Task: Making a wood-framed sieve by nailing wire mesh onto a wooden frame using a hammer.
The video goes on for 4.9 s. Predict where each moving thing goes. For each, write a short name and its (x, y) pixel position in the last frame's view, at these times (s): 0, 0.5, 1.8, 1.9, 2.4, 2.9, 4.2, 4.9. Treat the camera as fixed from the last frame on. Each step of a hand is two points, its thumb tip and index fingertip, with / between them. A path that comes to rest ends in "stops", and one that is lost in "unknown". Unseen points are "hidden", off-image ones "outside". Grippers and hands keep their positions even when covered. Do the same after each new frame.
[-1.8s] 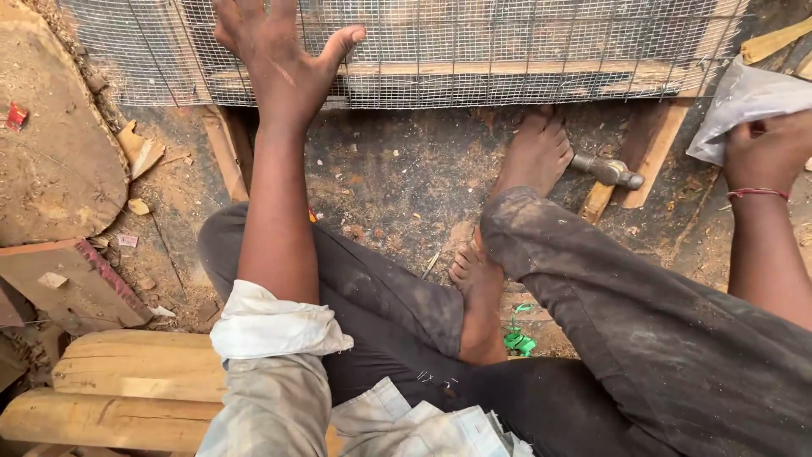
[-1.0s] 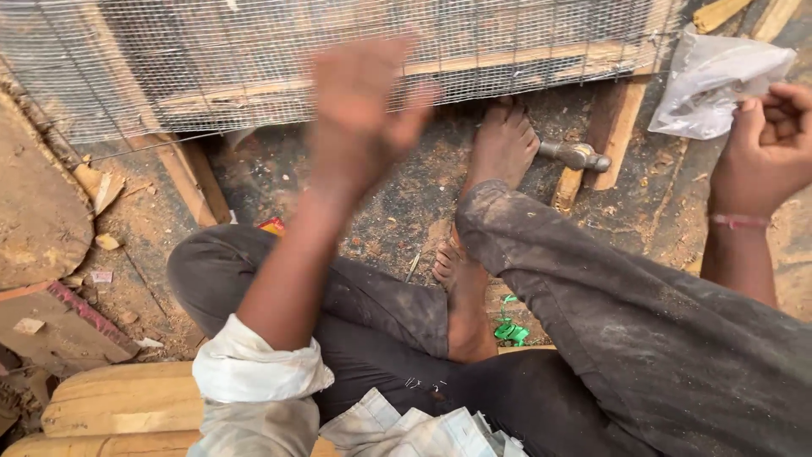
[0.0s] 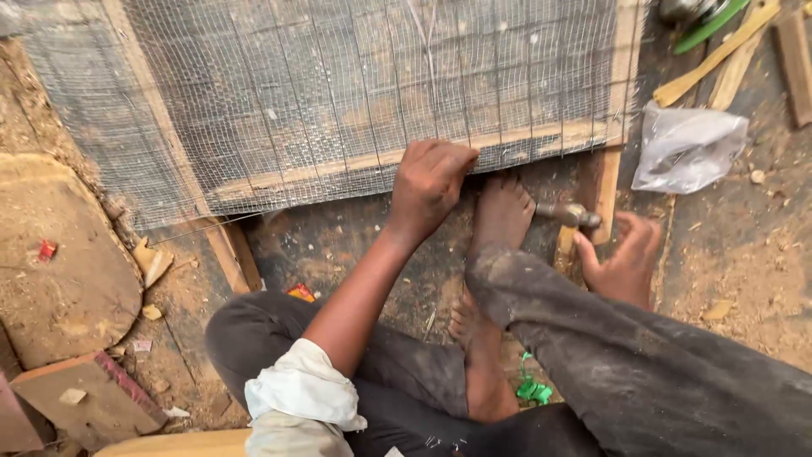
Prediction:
ball-peen hammer with wooden handle: (566, 236) (569, 238) (543, 203) (540, 202) (528, 194) (550, 175) (537, 167) (539, 232)
left hand: (472, 162)/(475, 153) (473, 163)/(477, 155) (471, 164)/(470, 153) (471, 163)/(467, 150) (469, 163)/(452, 144) (435, 153)/(426, 138) (421, 154)/(419, 144) (426, 156)/(416, 139)
right hand: (578, 237)/(617, 215) (555, 258)/(605, 237) (546, 248)/(564, 184) (545, 248)/(559, 184) (540, 237)/(548, 173) (460, 230)/(462, 215) (549, 216)/(550, 157) (540, 263)/(545, 223)

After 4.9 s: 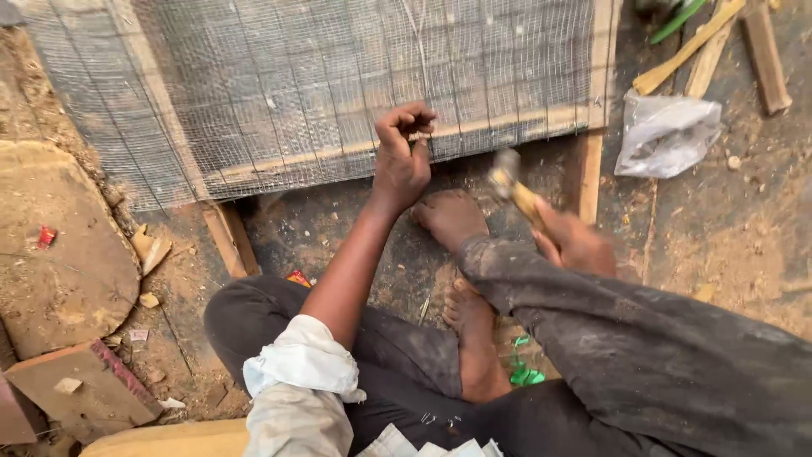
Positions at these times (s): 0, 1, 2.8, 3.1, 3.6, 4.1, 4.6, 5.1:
ball-peen hammer with wooden handle: (528, 203) (576, 215) stops
right hand: (531, 242)/(535, 202) (436, 219)/(431, 219) (435, 194)/(432, 193) (447, 200)/(435, 187) (445, 196)/(441, 183) (447, 191)/(437, 172) (453, 201)/(433, 179) (704, 121)/(714, 115)

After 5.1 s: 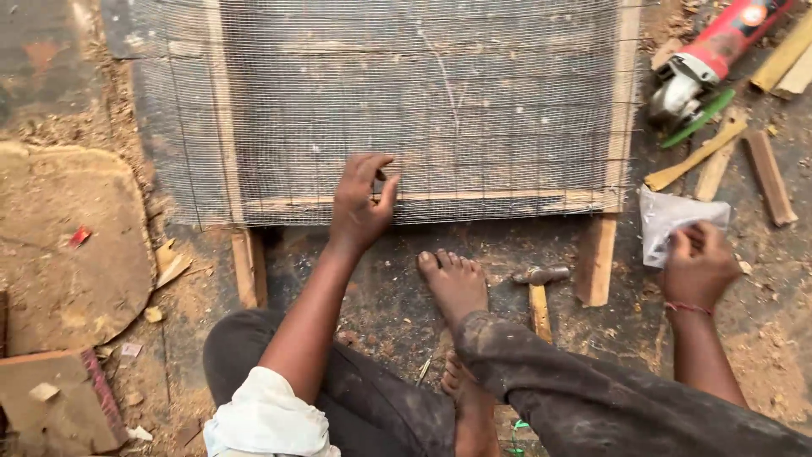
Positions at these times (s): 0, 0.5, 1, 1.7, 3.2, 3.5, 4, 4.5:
ball-peen hammer with wooden handle: (539, 305) (539, 305) (539, 305) (540, 290) (372, 214) (362, 209) (253, 213) (245, 211)
small metal nail: hidden (627, 225) hidden hidden (267, 191) (276, 198) (273, 201) (271, 202)
left hand: (394, 179)/(388, 158) (533, 227)/(533, 203) (500, 250)/(502, 243) (457, 238)/(463, 222) (263, 195)/(264, 192) (270, 200)/(269, 197) (272, 201)/(242, 182) (269, 201)/(240, 184)
right hand: (676, 234)/(684, 231) (643, 213)/(662, 184) (557, 255)/(560, 238) (493, 308)/(519, 264) (407, 256)/(400, 203) (397, 250)/(391, 194) (316, 245)/(280, 198) (301, 244)/(269, 193)

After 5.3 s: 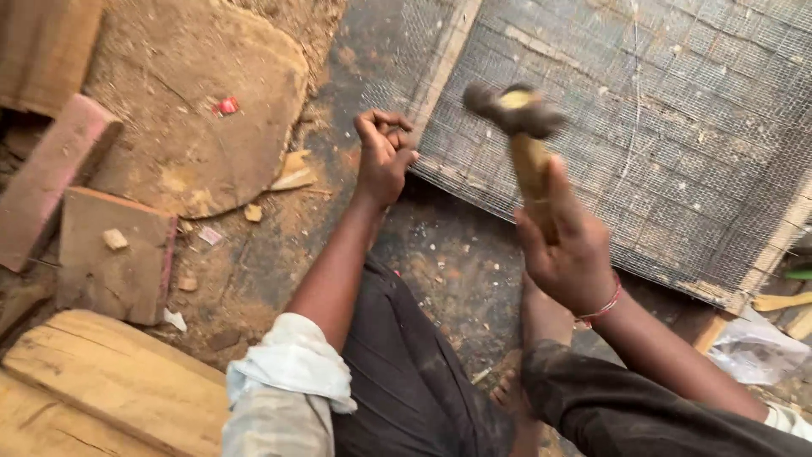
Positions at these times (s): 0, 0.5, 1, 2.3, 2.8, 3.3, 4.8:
ball-peen hammer with wooden handle: (530, 165) (502, 126) (508, 146) (495, 286) (500, 295) stops
left hand: (411, 151)/(387, 121) (412, 144)/(387, 119) (409, 140)/(384, 118) (393, 132)/(356, 107) (374, 134)/(337, 115) (380, 77)/(344, 56) (477, 143)/(472, 136)
right hand: (521, 217)/(556, 157) (513, 191)/(516, 118) (516, 206)/(520, 141) (521, 320)/(514, 279) (781, 348)/(786, 342) (734, 351)/(737, 349) (559, 303)/(566, 275)

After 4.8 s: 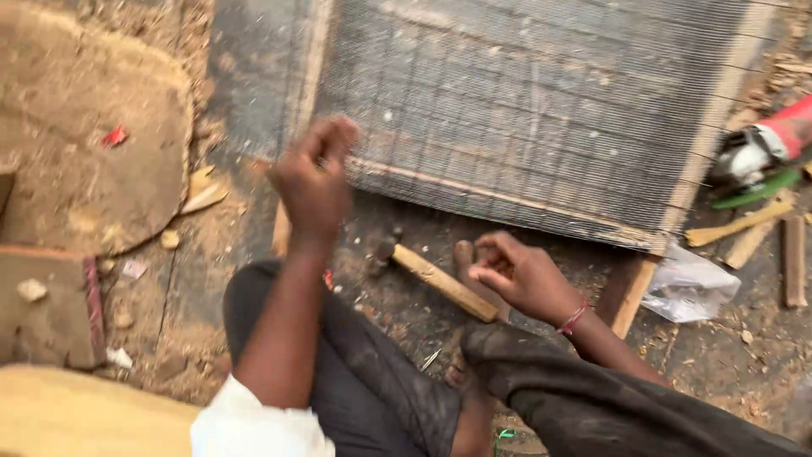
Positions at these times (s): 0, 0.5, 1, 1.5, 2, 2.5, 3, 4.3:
ball-peen hammer with wooden handle: (435, 278) (427, 272) (424, 273) (361, 128) (326, 106) (327, 80) (330, 81) (340, 109)
left hand: (349, 129)/(345, 122) (295, 94)/(298, 89) (297, 100)/(298, 93) (298, 103)/(274, 85) (299, 106)/(269, 92) (290, 108)/(261, 86) (289, 120)/(238, 100) (288, 125)/(235, 110)
right hand: (473, 274)/(481, 245) (446, 313)/(453, 273) (442, 304)/(428, 274) (366, 185)/(366, 118) (339, 162)/(325, 98) (344, 147)/(329, 76) (357, 143)/(336, 81) (355, 140)/(340, 109)

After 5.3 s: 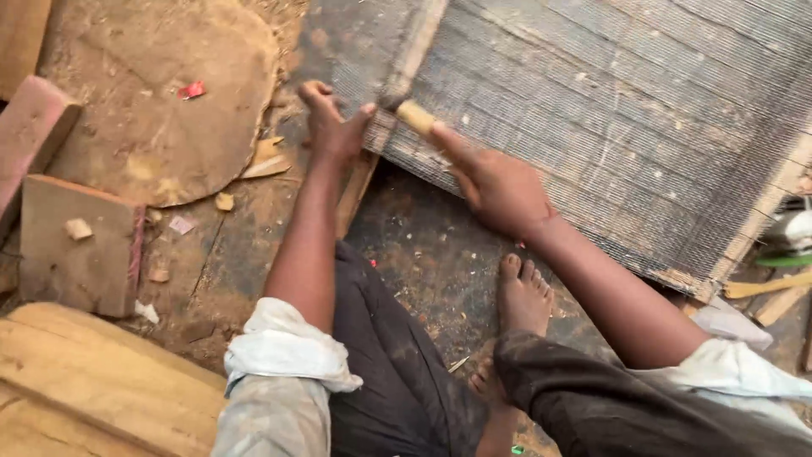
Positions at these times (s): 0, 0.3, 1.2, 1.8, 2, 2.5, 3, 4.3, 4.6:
ball-peen hammer with wooden handle: (425, 124) (472, 219) (487, 281) stops
wood-framed wire mesh sieve: (603, 108) (603, 108) (575, 56) (580, 4) outside outside outside outside outside
left hand: (375, 106)/(327, 84) (375, 112)/(331, 88) (551, 280)/(534, 232) (623, 322)/(598, 300) (608, 291)/(597, 288) (390, 199)/(384, 187) (429, 193)/(418, 175) (434, 184)/(428, 134) (557, 155)/(567, 93)
right hand: (454, 164)/(441, 117) (501, 256)/(484, 227) (627, 315)/(655, 324) (632, 305)/(633, 310) (621, 272)/(606, 267) (587, 260)/(587, 249) (660, 60)/(624, 75) (805, 327)/(778, 328) (697, 324)/(708, 328)

